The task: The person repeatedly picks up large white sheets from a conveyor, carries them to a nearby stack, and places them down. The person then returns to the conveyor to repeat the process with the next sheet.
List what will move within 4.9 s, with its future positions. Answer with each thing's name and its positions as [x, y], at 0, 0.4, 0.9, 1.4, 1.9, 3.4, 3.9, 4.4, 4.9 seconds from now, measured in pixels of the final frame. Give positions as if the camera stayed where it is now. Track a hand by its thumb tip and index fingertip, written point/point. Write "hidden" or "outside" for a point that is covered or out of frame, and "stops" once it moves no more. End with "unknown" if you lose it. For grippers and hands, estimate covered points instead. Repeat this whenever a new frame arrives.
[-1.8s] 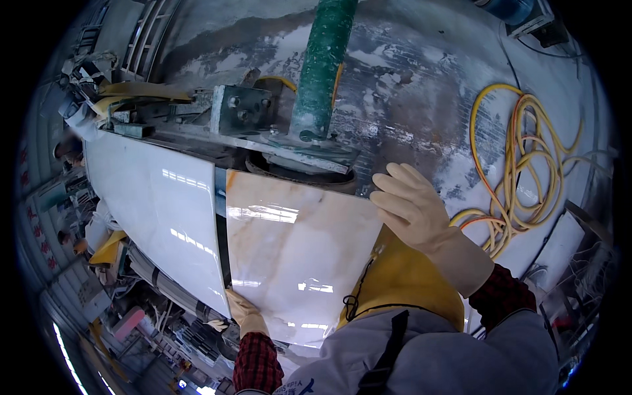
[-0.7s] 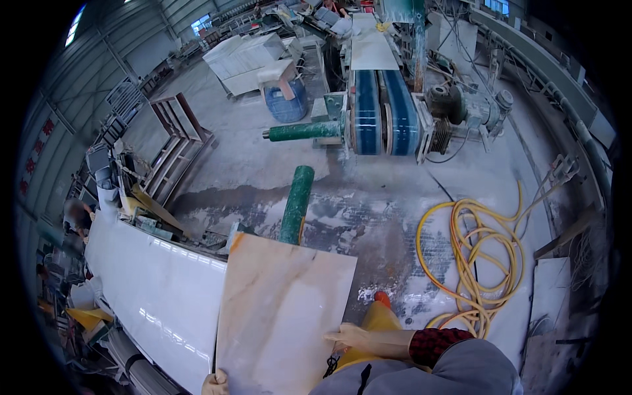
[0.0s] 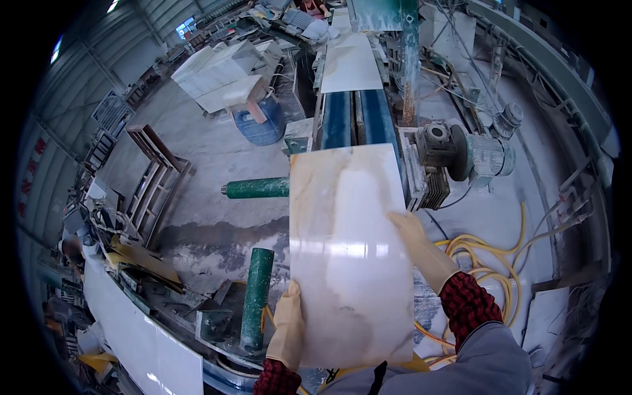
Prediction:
beige-veined marble slab: [351, 252] [360, 234] [346, 189] [346, 146] [349, 133] [338, 130] stops
left hand: [288, 278]/[297, 289] [308, 259]/[307, 271] [311, 221]/[325, 228] [311, 225]/[321, 240] [314, 219]/[331, 233] [303, 252]/[316, 259] [232, 365]/[226, 367] [208, 349]/[194, 350] [179, 332]/[169, 334]
right hand: [385, 213]/[383, 214] [394, 215]/[393, 209] [400, 284]/[394, 294] [397, 226]/[394, 233] [396, 222]/[389, 234] [396, 216]/[395, 226] [340, 243]/[340, 251] [342, 254]/[345, 257] [350, 283]/[353, 284]

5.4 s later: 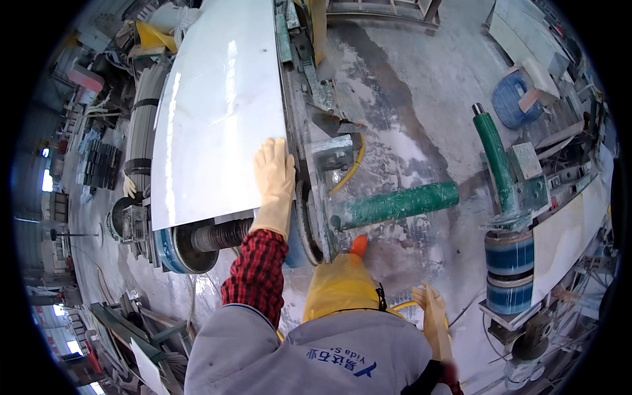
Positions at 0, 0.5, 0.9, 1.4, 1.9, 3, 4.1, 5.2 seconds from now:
left hand: [289, 156]/[280, 140] [302, 190]/[295, 173] [256, 219]/[247, 204] [190, 232]/[180, 221] [181, 212]/[174, 199] [177, 200]/[171, 191] [180, 231]/[174, 223] [181, 209]/[172, 200]
right hand: [426, 286]/[421, 282] [410, 304]/[406, 300] [392, 297]/[382, 301] [298, 208]/[305, 183] [303, 187]/[314, 162] [305, 135]/[311, 113] [311, 201]/[322, 182] [292, 186]/[310, 162]

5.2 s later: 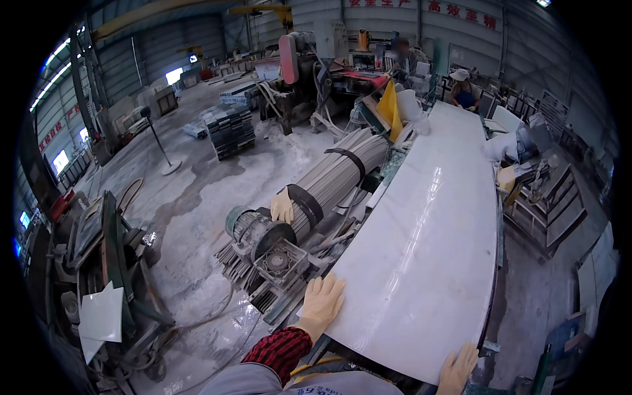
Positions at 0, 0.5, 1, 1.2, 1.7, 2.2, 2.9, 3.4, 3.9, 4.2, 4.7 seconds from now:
plain white marble slab: [407, 316] [407, 316] [407, 316] [407, 316] [407, 316] [407, 316] [407, 316] [407, 316] [407, 316] [407, 316] [388, 333]
left hand: [341, 298]/[343, 284] [348, 288]/[352, 276] [348, 285]/[353, 272] [346, 285]/[351, 272] [345, 284]/[350, 272] [344, 284]/[350, 272] [345, 285]/[351, 273] [344, 286]/[349, 275] [343, 285]/[349, 274] [341, 284]/[347, 275] [336, 297]/[340, 281]
right hand: [450, 355]/[467, 345] [462, 335]/[473, 323] [465, 332]/[475, 320] [464, 333]/[475, 321] [463, 332]/[474, 320] [463, 333]/[473, 320] [462, 335]/[472, 324] [462, 336]/[472, 324] [462, 337]/[471, 327] [460, 341]/[471, 330] outside

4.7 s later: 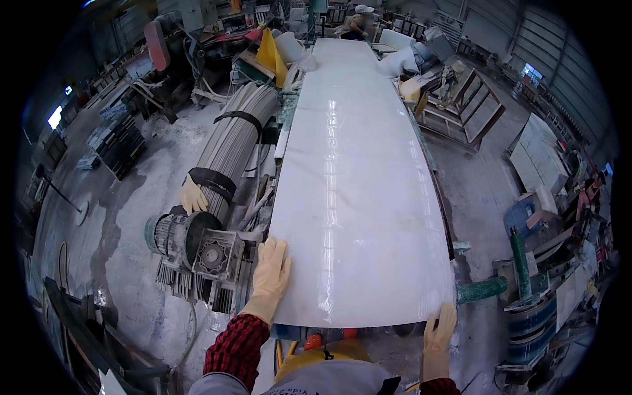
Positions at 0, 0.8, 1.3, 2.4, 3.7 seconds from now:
plain white marble slab: [357, 276] [355, 302] [355, 311] [365, 311] [527, 336]
left hand: [286, 263]/[283, 245] [280, 314]/[284, 303] [284, 272]/[290, 261] [340, 253]/[331, 246] [500, 304]/[480, 309]
right hand: [432, 317]/[445, 304] [385, 332]/[374, 330] [382, 342]/[370, 341] [362, 339]/[348, 337] [522, 352]/[518, 350]

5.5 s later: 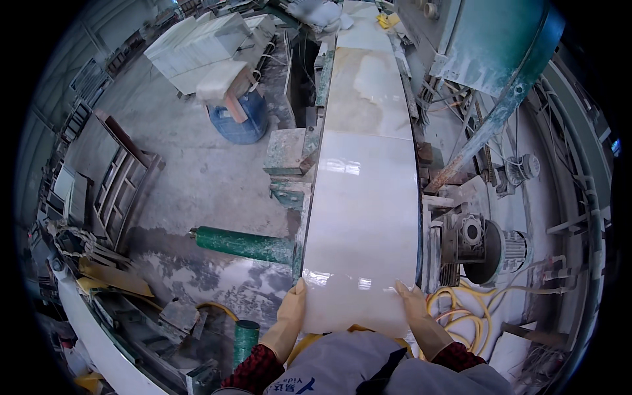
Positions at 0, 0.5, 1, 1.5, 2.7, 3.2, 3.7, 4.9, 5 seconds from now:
plain white marble slab: [362, 225] [364, 221] [361, 225] [352, 246] [340, 244] stops
left hand: [300, 278]/[302, 287] [305, 273]/[311, 283] [299, 296]/[323, 305] [281, 315]/[304, 310] outside outside outside outside outside
right hand: [396, 281]/[393, 284] [401, 288]/[403, 295] [408, 296]/[413, 281] [327, 295]/[318, 281] [319, 384]/[316, 378] outside outside [198, 392]/[184, 383] [203, 394]/[190, 387]

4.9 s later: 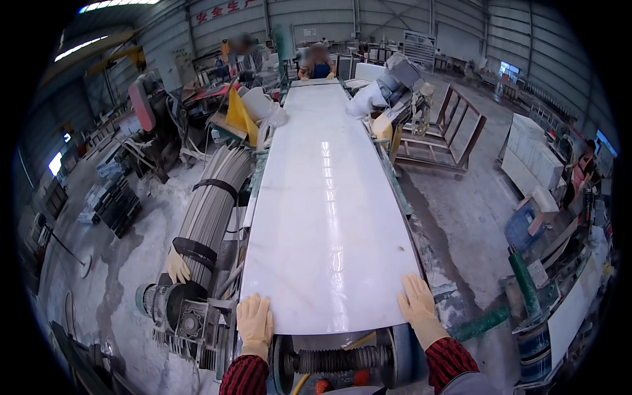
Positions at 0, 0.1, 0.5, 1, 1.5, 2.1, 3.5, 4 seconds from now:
right hand: [400, 296]/[405, 278] [403, 303]/[408, 286] [407, 308]/[411, 297] [407, 309]/[411, 297] [406, 310]/[410, 299] [406, 312]/[411, 301] [405, 317]/[409, 309] [405, 319]/[410, 310]

